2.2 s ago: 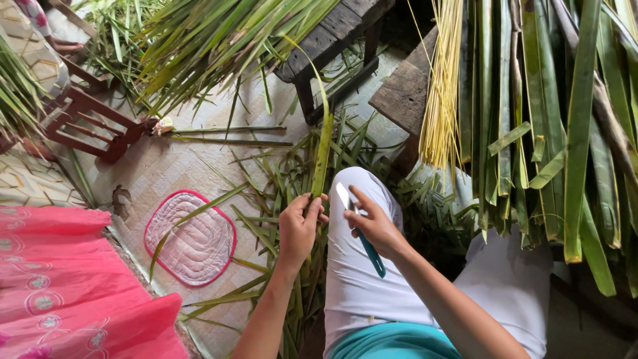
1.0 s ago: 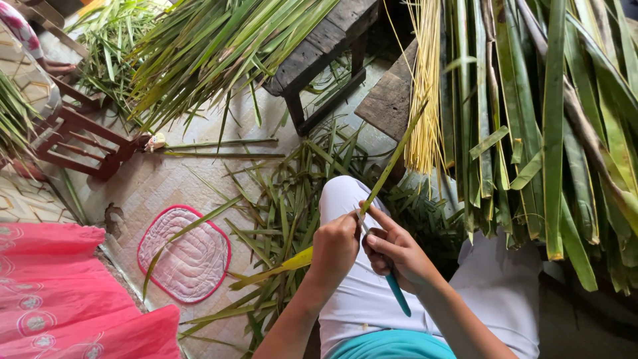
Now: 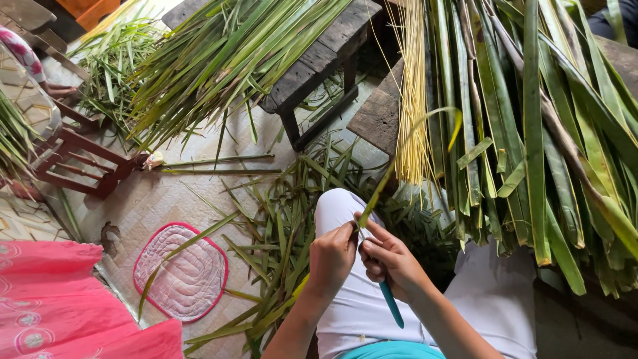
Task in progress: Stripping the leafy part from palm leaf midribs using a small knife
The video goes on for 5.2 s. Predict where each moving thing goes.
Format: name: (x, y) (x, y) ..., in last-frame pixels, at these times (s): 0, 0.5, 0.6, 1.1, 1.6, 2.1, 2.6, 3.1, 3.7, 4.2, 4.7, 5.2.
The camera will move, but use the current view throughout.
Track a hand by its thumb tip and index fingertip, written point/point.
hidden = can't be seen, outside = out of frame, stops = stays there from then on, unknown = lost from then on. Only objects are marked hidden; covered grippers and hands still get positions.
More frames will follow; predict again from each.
small knife with teal handle: (382, 281) (388, 280) (386, 279) (382, 273) (389, 276) (391, 269) (395, 267) (393, 270) (396, 268) (420, 200) (397, 265) (389, 274)
left hand: (350, 235)/(353, 227) (353, 245)/(366, 236) (355, 241)/(364, 230) (359, 242)/(361, 232) (356, 244)/(358, 227) (355, 251)/(357, 236) (356, 258)/(359, 242) (367, 243)/(369, 235) (363, 242)/(367, 233) (357, 251)/(359, 243) (367, 239)/(370, 231) (356, 235)/(358, 227)
right hand: (365, 245)/(355, 214) (372, 244)/(361, 218) (372, 244)/(361, 216) (367, 249)/(361, 221) (374, 247)/(366, 223) (374, 240)/(370, 212) (380, 235)/(376, 205) (375, 244)/(370, 213) (378, 239)/(372, 208) (414, 208)/(414, 175) (385, 238)/(379, 214) (371, 251)/(365, 226)

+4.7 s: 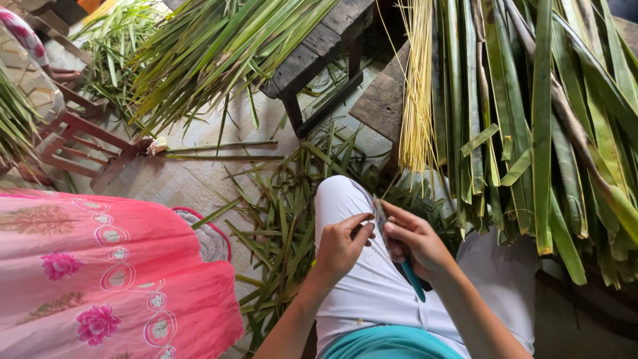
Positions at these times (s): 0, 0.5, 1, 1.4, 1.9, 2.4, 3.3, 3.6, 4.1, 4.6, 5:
small knife with teal handle: (400, 252) (392, 261) (409, 234) (422, 217) (442, 199) (402, 256) (408, 259) (409, 258) (408, 262) (419, 250) (422, 253)
palm leaflet with thin midrib: (380, 202) (373, 200) (378, 203) (380, 205) (384, 199) (384, 204) (385, 202) (385, 201) (386, 207) (392, 209) (393, 209)
left hand: (370, 225)/(374, 218) (359, 222)/(362, 213) (359, 234)/(364, 220) (346, 252)/(349, 235) (340, 258)/(344, 243) (376, 223)/(382, 231) (373, 229)/(377, 225) (370, 231)/(373, 229) (367, 233)/(375, 240) (369, 243)/(380, 238) (372, 245)/(380, 247)
right hand: (389, 225)/(383, 201) (374, 238)/(368, 213) (394, 207)/(391, 183) (408, 193)/(404, 167) (432, 170)/(431, 143) (387, 233)/(382, 206) (395, 231)/(387, 205) (394, 233)/(387, 206) (397, 236)/(389, 209) (408, 224)/(400, 195) (409, 224)/(394, 197)

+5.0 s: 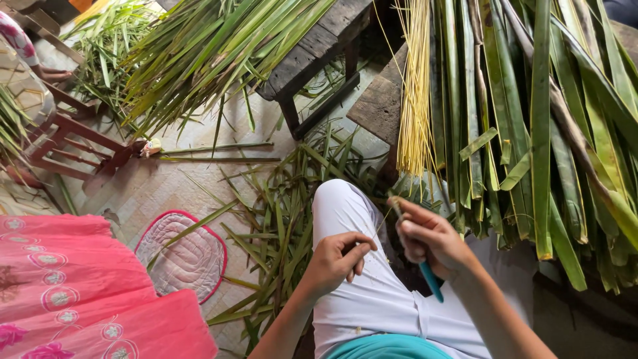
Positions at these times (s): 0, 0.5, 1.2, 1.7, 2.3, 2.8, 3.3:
small knife with teal handle: (419, 255) (414, 253) (434, 228) (404, 264) (432, 237) (422, 241) (403, 270)
palm leaflet with thin midrib: (389, 212) (378, 207) (381, 200) (375, 203) (380, 198) (382, 208) (378, 207)
left hand: (368, 249)/(376, 251) (354, 242)/(354, 231) (349, 256)/(351, 239) (351, 243)/(352, 226) (353, 243)/(357, 236) (351, 250)/(360, 254) (354, 243)/(353, 233)
right hand: (405, 227)/(390, 200) (398, 234)/(393, 197) (421, 198)/(410, 169) (382, 234)/(370, 210) (417, 200)/(408, 170) (411, 215)/(396, 186) (383, 251)/(374, 215)

